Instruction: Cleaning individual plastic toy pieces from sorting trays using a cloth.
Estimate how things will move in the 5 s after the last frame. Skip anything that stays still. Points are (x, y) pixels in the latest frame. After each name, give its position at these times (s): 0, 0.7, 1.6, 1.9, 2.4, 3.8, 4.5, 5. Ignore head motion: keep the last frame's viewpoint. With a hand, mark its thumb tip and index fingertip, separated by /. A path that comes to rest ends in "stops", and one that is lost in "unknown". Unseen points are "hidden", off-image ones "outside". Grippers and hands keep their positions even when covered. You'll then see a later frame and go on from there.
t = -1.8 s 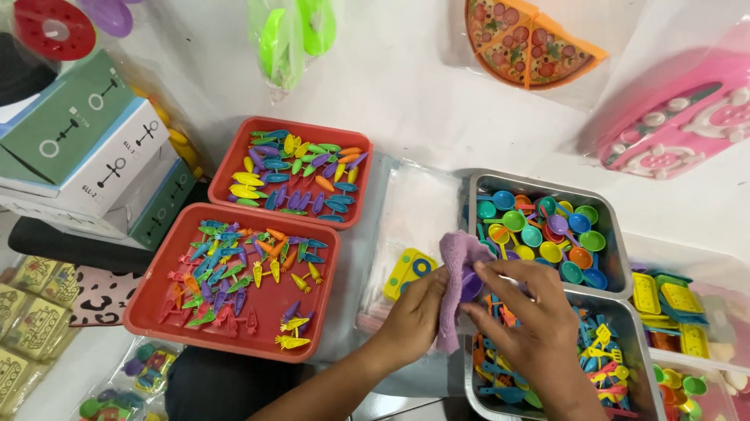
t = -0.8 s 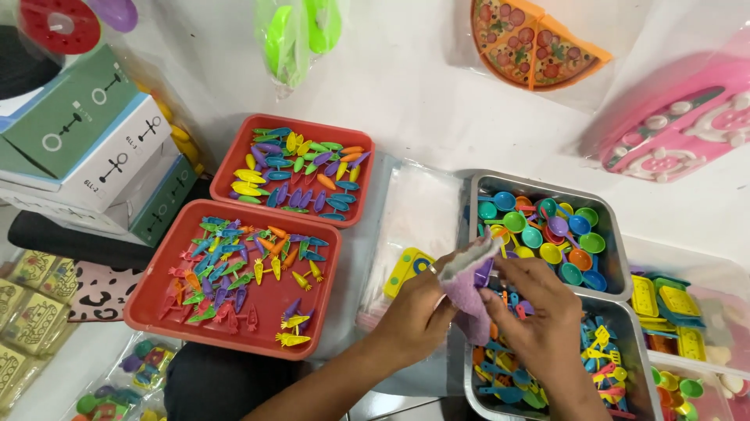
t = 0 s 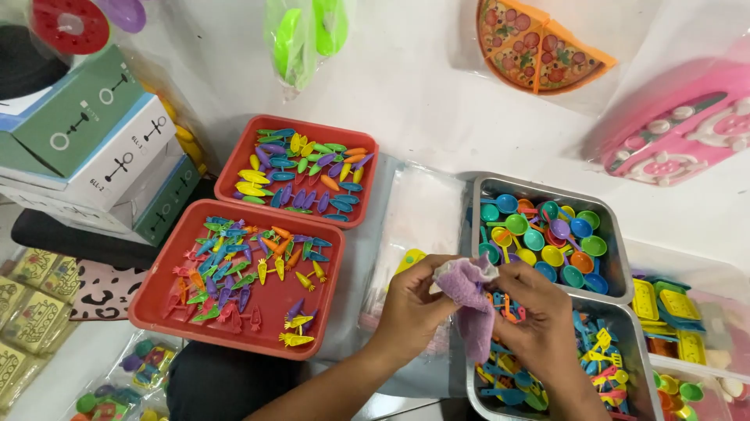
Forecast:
purple cleaning cloth: (470, 298) (466, 279) (455, 267) (457, 274) (445, 268) (397, 228) stops
purple toy pot: hidden hidden (469, 289) (463, 291) (453, 296) hidden hidden hidden
left hand: (465, 303)/(469, 265) (455, 278)/(472, 270) (448, 272)/(468, 280) (450, 274)/(469, 272) (428, 254)/(462, 261) (385, 223)/(393, 220) (396, 228)/(405, 227) (398, 228)/(408, 227)
right hand: (476, 313)/(480, 282) (477, 301)/(484, 260) (466, 306)/(469, 268) (469, 307)/(471, 267) (453, 314)/(452, 276) (580, 239)/(584, 229) (523, 231)/(536, 228) (543, 241)/(543, 228)

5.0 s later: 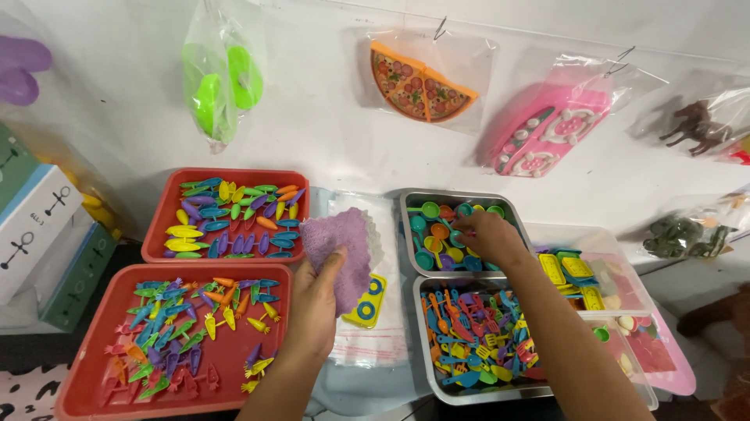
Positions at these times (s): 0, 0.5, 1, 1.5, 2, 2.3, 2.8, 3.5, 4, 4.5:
purple cleaning cloth: (339, 253) (352, 258) (384, 280) (390, 278) (401, 294) (405, 302) (392, 282) (395, 291) (401, 303) (400, 292)
teal toy frying pan: hidden (464, 212) (402, 272) (406, 270) (405, 273) (404, 275) (402, 278) (392, 272) hidden hidden
left hand: (336, 253)/(345, 250) (344, 257)/(357, 257) (381, 278)/(390, 285) (388, 291)/(395, 282) (394, 295)/(392, 278) (396, 299)/(402, 280) (386, 279)/(389, 279) (390, 286)/(399, 281) (394, 304)/(404, 285) (395, 290)/(399, 271)
right hand: (462, 237)/(460, 226) (464, 229)/(470, 206) (414, 286)/(417, 273) (418, 291)/(416, 283) (423, 301)/(417, 291) (428, 316)/(419, 296) (416, 307)/(412, 289) (414, 303)/(405, 284) (421, 317)/(415, 306) (420, 300)/(414, 290)

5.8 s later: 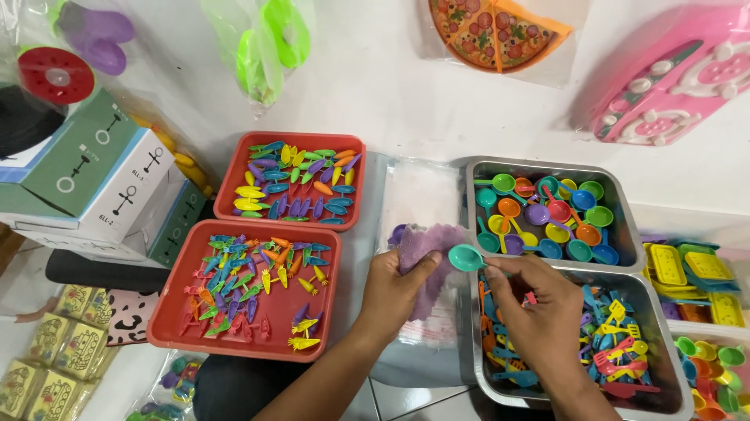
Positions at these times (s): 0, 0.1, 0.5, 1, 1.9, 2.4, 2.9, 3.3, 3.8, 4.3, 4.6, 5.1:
purple cleaning cloth: (429, 262) (426, 262) (428, 264) (434, 274) (440, 262) (364, 220) (377, 225) (409, 236) (420, 239) (417, 240) (417, 238) (424, 248)
teal toy frying pan: (465, 258) (463, 259) (477, 253) (448, 270) (454, 265) (446, 269) (431, 213) stops
left hand: (434, 261)/(435, 266) (434, 261)/(435, 257) (432, 269)/(432, 260) (430, 259)/(440, 262) (445, 268)/(449, 268) (351, 221)/(359, 201) (371, 221)/(372, 218) (410, 235)/(408, 230) (425, 250)/(425, 245) (419, 246)/(421, 246) (414, 245)/(421, 244) (409, 245)/(423, 257)
right hand: (489, 275)/(487, 261) (487, 276)/(487, 263) (500, 271)/(497, 258) (478, 285)/(471, 270) (465, 294)/(463, 291) (469, 285)/(467, 278) (521, 285)/(517, 267) (532, 324)/(541, 303) (517, 299)/(531, 296) (548, 304)/(560, 306) (523, 293)/(541, 294) (557, 286)/(561, 283)

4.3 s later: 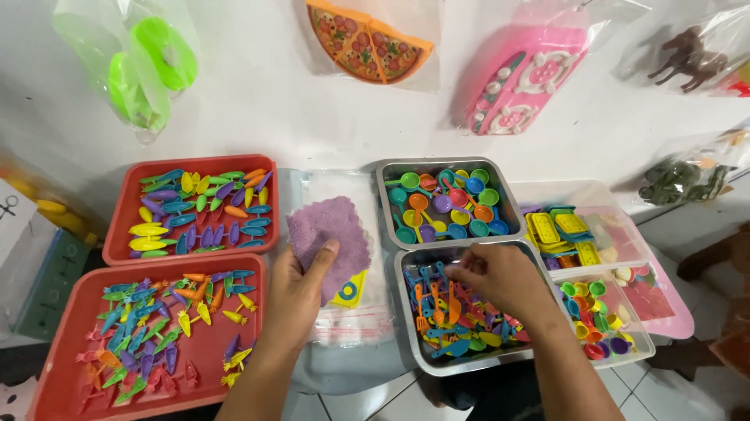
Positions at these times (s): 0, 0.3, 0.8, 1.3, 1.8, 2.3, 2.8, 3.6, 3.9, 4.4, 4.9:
purple cleaning cloth: (330, 242) (330, 240) (339, 249) (353, 262) (375, 271) (382, 290) (387, 292) (391, 292) (392, 301) (379, 276) (360, 253)
blue toy cutlery set: hidden hidden (447, 251) (368, 255) (400, 277) (403, 261) (404, 270) (404, 267) (405, 262) (407, 255) (394, 245)
left hand: (332, 247)/(335, 247) (329, 247)/(336, 246) (324, 248)/(340, 257) (360, 266)/(362, 259) (366, 271)/(385, 275) (386, 284)/(387, 277) (380, 287)/(394, 275) (388, 280)/(384, 284) (388, 276)/(387, 284) (377, 267)/(381, 259) (343, 245)/(355, 232)
right hand: (453, 277)/(463, 277) (434, 273)/(448, 270) (456, 259)/(459, 256) (391, 253)/(387, 219) (408, 260)/(404, 251) (399, 266)/(392, 250) (406, 253)/(399, 239) (403, 260)/(395, 252) (402, 265)/(392, 261) (404, 265)/(397, 248) (409, 258)/(407, 247)

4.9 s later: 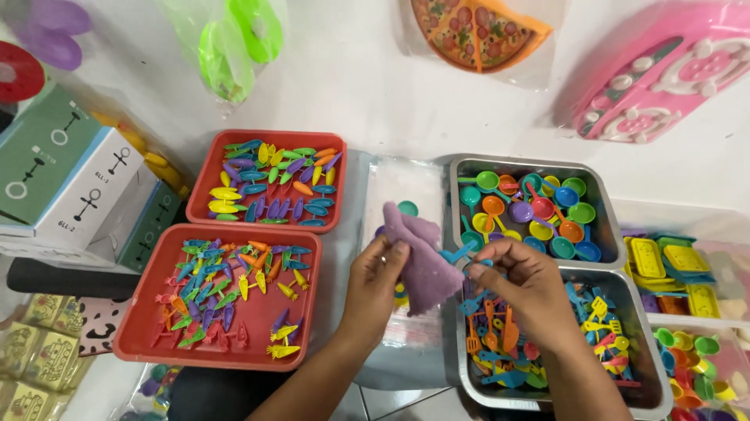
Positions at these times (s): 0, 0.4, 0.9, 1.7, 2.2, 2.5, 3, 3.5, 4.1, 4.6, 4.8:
purple cleaning cloth: (421, 261) (443, 285) (436, 290) (432, 309) (436, 289) (428, 267) (439, 302) (434, 289) (458, 295) (450, 291) (423, 268)
blue toy cutlery set: (461, 257) (468, 254) (463, 264) (449, 267) (462, 258) (485, 236) (454, 256) (468, 242) (454, 241) (437, 239) (438, 240)
left hand: (404, 249)/(419, 236) (429, 272)/(440, 253) (429, 279)/(437, 272) (445, 289)/(436, 283) (432, 275)/(434, 264) (408, 255)/(422, 241) (398, 249)/(436, 248) (413, 264)/(444, 259) (435, 277)/(438, 253) (424, 268)/(427, 254) (399, 252)/(409, 244)
right hand: (476, 275)/(476, 263) (478, 264)/(483, 253) (467, 277)/(468, 269) (462, 288)/(460, 276) (480, 268)/(480, 255) (509, 249)/(513, 238) (481, 261)/(482, 253) (494, 255)/(500, 246) (472, 264)/(480, 250) (458, 296)/(449, 274) (462, 289)/(453, 278)

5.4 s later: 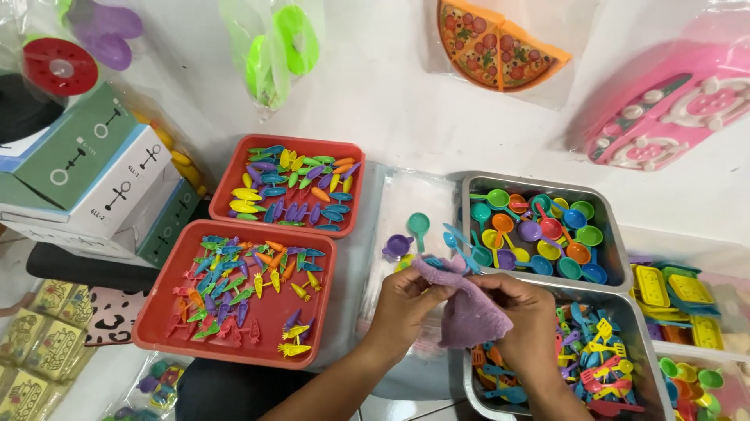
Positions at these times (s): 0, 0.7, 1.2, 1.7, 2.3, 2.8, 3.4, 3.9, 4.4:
purple cleaning cloth: (468, 308) (452, 313) (456, 308) (452, 314) (373, 243) (440, 289) (454, 289) (457, 294) (456, 312)
blue toy cutlery set: (457, 254) (474, 270) (478, 278) (455, 265) (453, 306) (421, 249) stops
left hand: (448, 291)/(452, 275) (452, 294)/(449, 297) (449, 282)/(459, 275) (452, 291)/(456, 290) (366, 240)/(374, 227) (434, 291)/(442, 273) (456, 293)/(448, 284) (439, 275)/(444, 280) (442, 320)/(420, 307)
right hand: (471, 305)/(466, 282) (487, 287)/(474, 269) (499, 274)/(495, 264) (479, 289)/(475, 276) (459, 306)/(449, 294) (459, 299)/(461, 284) (465, 304)/(469, 277) (487, 294)/(479, 271) (489, 300)/(492, 281)

